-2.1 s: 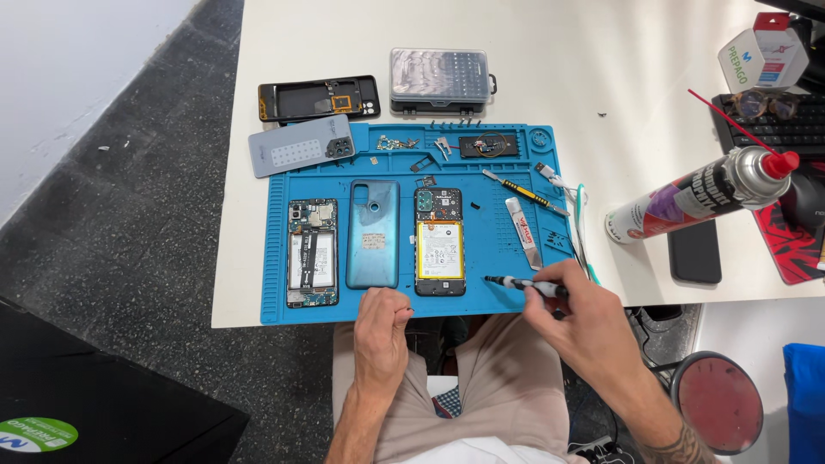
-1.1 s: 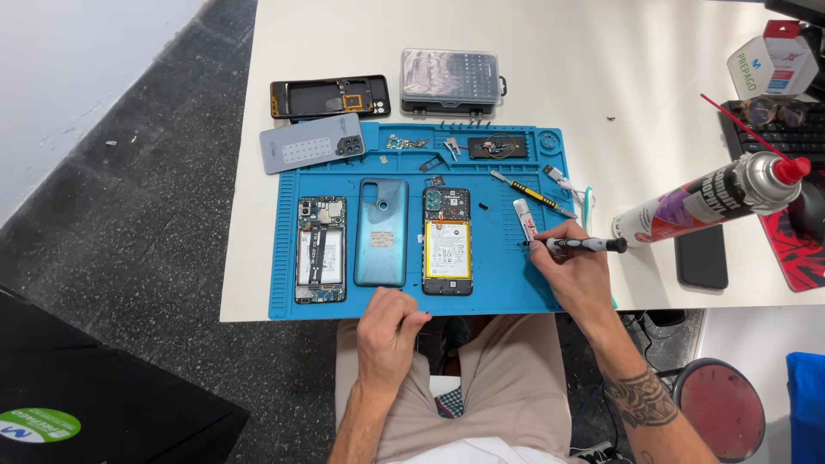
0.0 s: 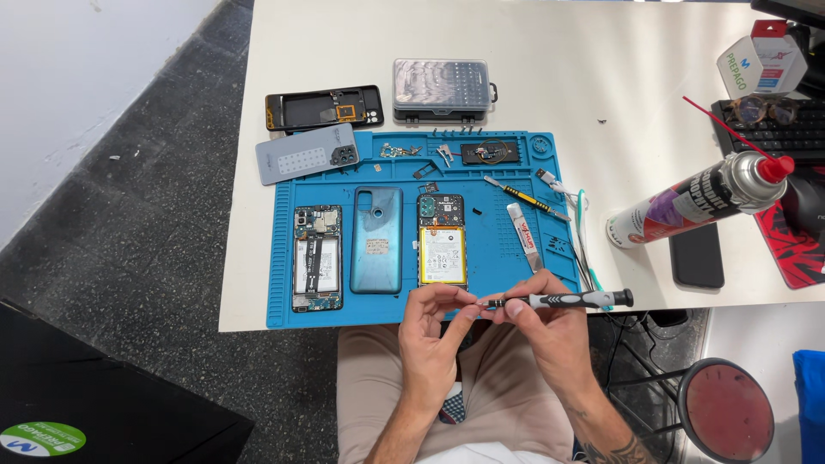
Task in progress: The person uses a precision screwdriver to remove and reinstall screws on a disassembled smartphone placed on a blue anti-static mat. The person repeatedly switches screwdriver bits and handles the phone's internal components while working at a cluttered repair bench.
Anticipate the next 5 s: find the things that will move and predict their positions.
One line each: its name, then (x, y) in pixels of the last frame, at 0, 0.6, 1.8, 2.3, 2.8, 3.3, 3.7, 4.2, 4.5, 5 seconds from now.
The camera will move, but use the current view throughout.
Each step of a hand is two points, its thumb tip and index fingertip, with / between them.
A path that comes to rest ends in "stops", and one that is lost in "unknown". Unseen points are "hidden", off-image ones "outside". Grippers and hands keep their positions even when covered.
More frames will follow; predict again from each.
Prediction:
black and gray precision screwdriver: (557, 300) (553, 306) (501, 268) (485, 261) (465, 253) (461, 262) (477, 261) hidden hidden hidden
left hand: (472, 308)/(456, 294) (473, 310)/(458, 299) (422, 316)/(423, 316) (425, 316)/(425, 313) (421, 317)/(423, 317) (398, 283)/(414, 282) (457, 280)/(460, 253) (446, 277)/(439, 288) (402, 284)/(404, 281) (398, 288)/(405, 290)
right hand: (510, 300)/(513, 303) (504, 303)/(511, 307) (462, 280)/(474, 302) (453, 280)/(475, 295) (435, 275)/(456, 287) (428, 283)/(444, 285) (452, 288)/(471, 293) (453, 293)/(475, 282) (439, 282)/(489, 282) (442, 294)/(461, 286)

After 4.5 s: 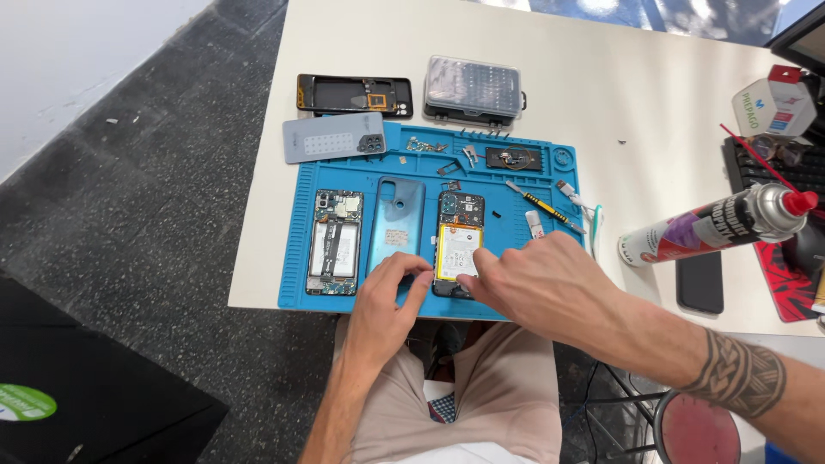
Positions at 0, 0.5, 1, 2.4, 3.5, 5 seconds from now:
black and gray precision screwdriver: hidden hidden hidden (569, 230) (601, 261) (556, 299)
left hand: (427, 275)/(428, 273) (423, 279)/(428, 283) (412, 275)/(421, 285) (432, 289)/(418, 292) (434, 285)/(436, 294) (458, 296)/(463, 298)
right hand: (464, 277)/(514, 283) (469, 289)/(487, 284) (473, 266)/(503, 275) (555, 227)/(571, 226) (548, 261)/(548, 262) (498, 290)/(504, 298)

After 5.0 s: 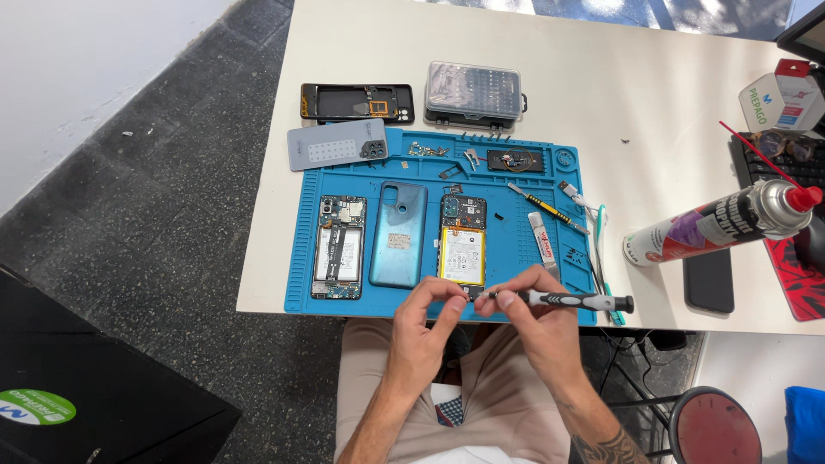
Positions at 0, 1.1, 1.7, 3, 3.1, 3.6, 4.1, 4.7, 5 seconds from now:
black and gray precision screwdriver: (557, 299) (550, 305) (541, 283) hidden hidden hidden hidden hidden hidden
left hand: (459, 298)/(465, 299) (472, 267)/(485, 284) (454, 339)/(463, 337) (492, 286)/(487, 289) (519, 285)/(496, 282) (515, 286)/(501, 289) (516, 301)/(508, 286) (514, 299)/(505, 299) (518, 300)/(511, 285)
right hand: (499, 291)/(505, 299) (531, 269)/(534, 280) (496, 299)/(495, 298) (485, 286)/(517, 288) (500, 283)/(518, 288) (499, 278)/(518, 279) (499, 290)/(508, 284) (503, 296)/(508, 284) (509, 292)/(508, 286)

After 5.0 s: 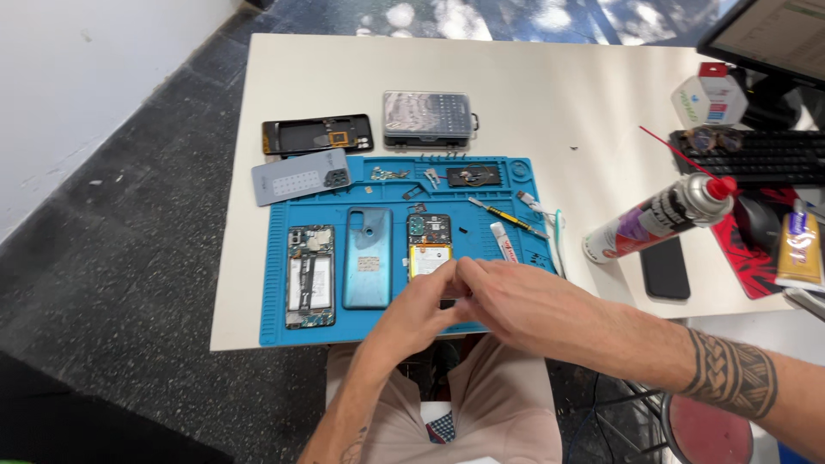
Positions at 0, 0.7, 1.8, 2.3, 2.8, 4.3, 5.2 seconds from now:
black and gray precision screwdriver: hidden (490, 293) (533, 253) (551, 250) (495, 291) (484, 292) (474, 289)
left hand: (482, 309)/(475, 295) (438, 302)/(457, 299) (460, 297)/(458, 278) (496, 268)/(496, 265) (432, 321)/(445, 311) (428, 323)/(453, 306) (430, 323)/(454, 304)
right hand: (472, 302)/(471, 296) (492, 299)/(488, 297) (524, 262)/(534, 248) (546, 254)/(558, 244) (485, 294)/(506, 294) (482, 298)/(497, 295) (467, 293)/(489, 289)

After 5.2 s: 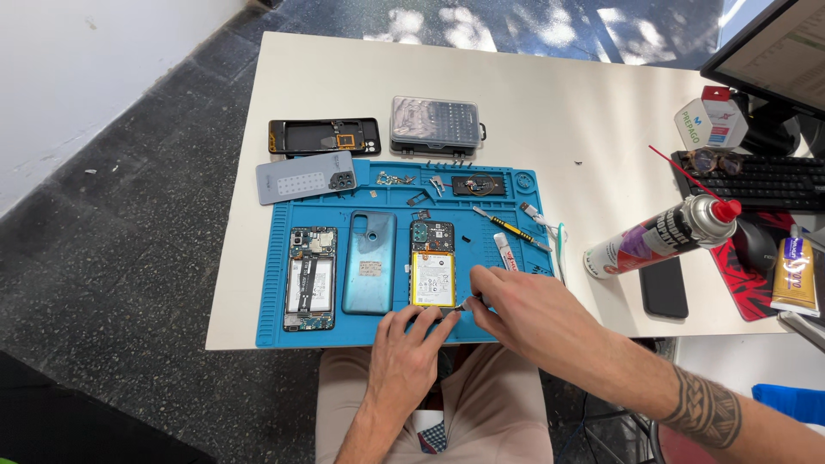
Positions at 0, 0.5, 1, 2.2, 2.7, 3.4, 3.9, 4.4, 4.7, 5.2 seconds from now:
black and gray precision screwdriver: (476, 300) (476, 299) (475, 297) (478, 288) (477, 293) (488, 291) (533, 279) (530, 282) (488, 293) (458, 298)
left hand: (429, 333)/(454, 315) (429, 334)/(448, 319) (428, 298)/(455, 294) (477, 304)/(475, 313) (483, 309)/(466, 298) (448, 288)/(465, 281) (490, 301)/(480, 303) (441, 278)/(443, 261) (412, 304)/(423, 288) (403, 309)/(419, 292)
right hand: (469, 304)/(491, 301) (453, 295)/(494, 292) (481, 298)/(470, 294) (465, 302)/(480, 295) (474, 300)/(478, 303) (495, 299)/(488, 295) (540, 293)/(536, 280) (525, 283)/(539, 287) (470, 296)/(486, 296) (452, 305)/(449, 300)

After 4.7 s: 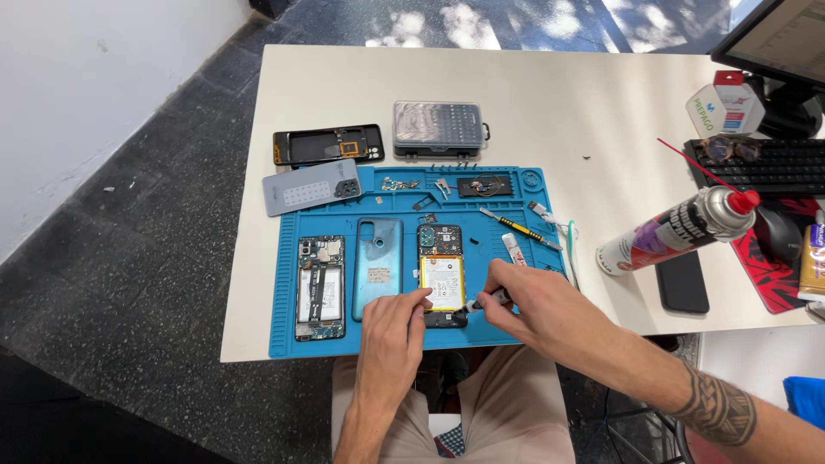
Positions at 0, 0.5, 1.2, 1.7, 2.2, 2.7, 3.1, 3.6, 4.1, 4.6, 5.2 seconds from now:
black and gray precision screwdriver: (498, 296) (467, 303) hidden hidden (448, 302) (452, 303) (455, 304) (492, 288) (528, 267) (450, 299) (441, 301)
left hand: (421, 310)/(432, 294) (413, 316)/(428, 298) (460, 305)/(451, 300) (467, 309)/(462, 301) (469, 314)/(457, 316) (463, 315)/(462, 308) (426, 301)/(439, 280) (456, 316)/(458, 309) (439, 289)/(450, 274) (389, 317)/(407, 295) (388, 325)/(411, 302)
right hand: (479, 301)/(496, 300) (462, 311)/(458, 305) (447, 302)/(445, 298) (444, 304)/(449, 297) (449, 315)/(448, 299) (455, 311)/(449, 297) (464, 308)/(456, 299) (488, 293)/(491, 288) (518, 276)/(533, 266) (444, 301)/(458, 295) (438, 303)/(456, 298)

